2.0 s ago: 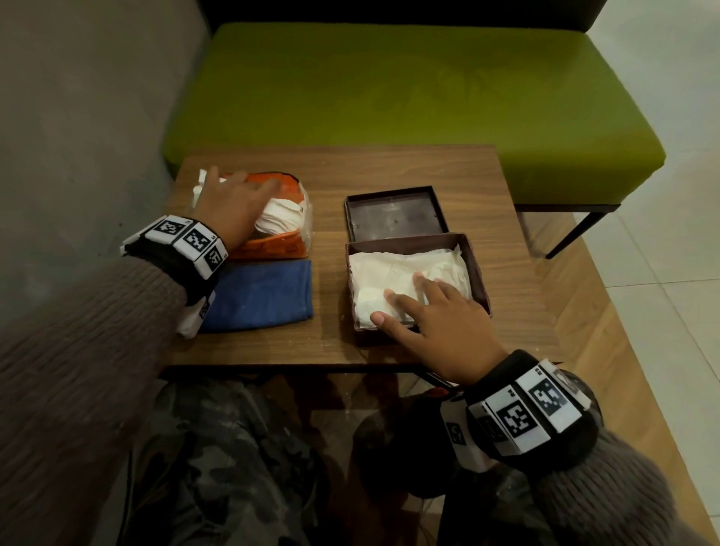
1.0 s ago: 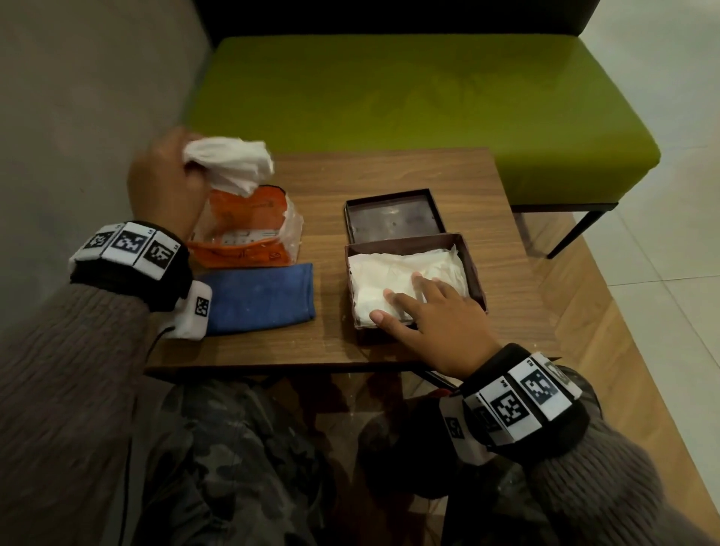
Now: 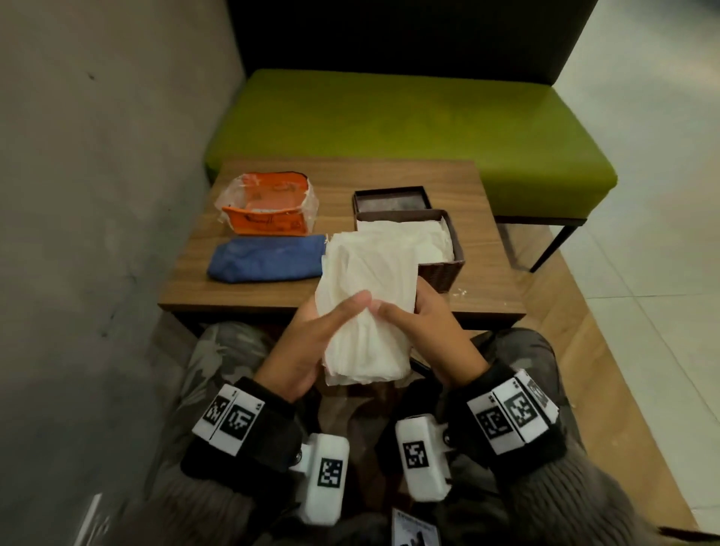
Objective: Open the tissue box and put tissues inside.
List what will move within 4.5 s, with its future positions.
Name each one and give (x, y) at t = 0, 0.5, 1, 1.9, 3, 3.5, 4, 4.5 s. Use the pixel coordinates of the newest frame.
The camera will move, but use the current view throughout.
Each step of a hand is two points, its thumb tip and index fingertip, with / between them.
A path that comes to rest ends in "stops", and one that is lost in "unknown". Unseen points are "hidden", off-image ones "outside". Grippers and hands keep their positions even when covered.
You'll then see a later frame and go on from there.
stack of white tissues: (368, 304) (383, 333) (376, 341) (375, 325) (406, 240) (403, 229) (409, 231) (417, 242)
left hand: (368, 292)/(365, 273) (361, 293)/(379, 290) (387, 339)/(377, 302) (336, 311)/(343, 290) (379, 243)/(369, 230) (384, 259)/(374, 269) (384, 240)/(383, 240) (360, 236)/(373, 219)
right hand: (369, 298)/(380, 269) (385, 296)/(370, 292) (391, 295)/(376, 282) (412, 304)/(402, 290) (447, 240)/(454, 231) (385, 252)/(389, 242) (370, 272)/(383, 232) (389, 280)/(394, 248)

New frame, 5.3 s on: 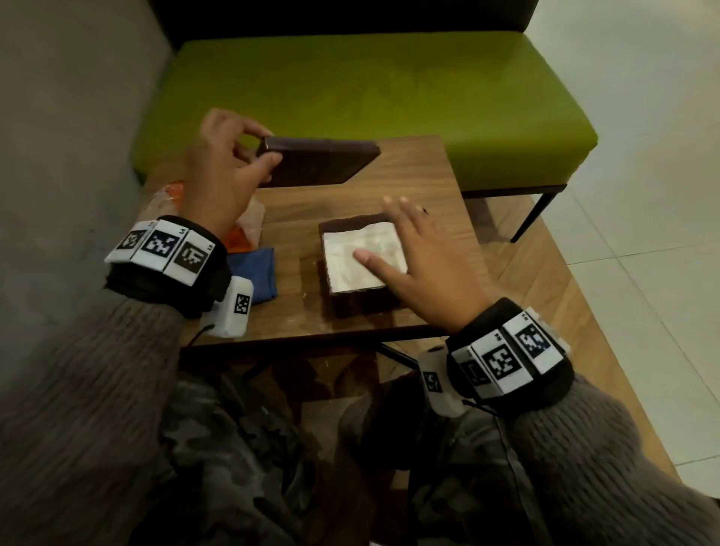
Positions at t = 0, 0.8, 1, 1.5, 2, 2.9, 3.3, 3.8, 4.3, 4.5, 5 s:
brown woven tissue box: (371, 265) (383, 268) (382, 271) (383, 270) (379, 261) (362, 219) (360, 253) (358, 262) stops
dark brown box lid: (318, 161) (382, 239) (381, 243) (383, 245) (377, 240) (363, 250) hidden hidden hidden hidden hidden
single white tissue: hidden hidden hidden hidden hidden hidden (358, 224) (363, 245) (372, 247) (364, 243) (374, 238)
left hand: (277, 154)/(270, 138) (329, 208)/(334, 217) (326, 210)/(327, 212) (333, 201)/(320, 194) (368, 229)/(352, 196) (308, 193)/(304, 206) (311, 291)/(290, 223) (352, 238)/(353, 231) (361, 244)/(358, 245) (354, 229)/(354, 227) (320, 288)/(318, 264)
right hand: (357, 248)/(385, 192) (436, 220)/(436, 222) (431, 222)/(427, 226) (425, 229)/(442, 213) (381, 232)/(392, 201) (410, 196)/(422, 198) (397, 287)/(429, 229) (352, 264)/(394, 202) (344, 273)/(391, 210) (343, 273)/(392, 209) (373, 283)/(407, 246)

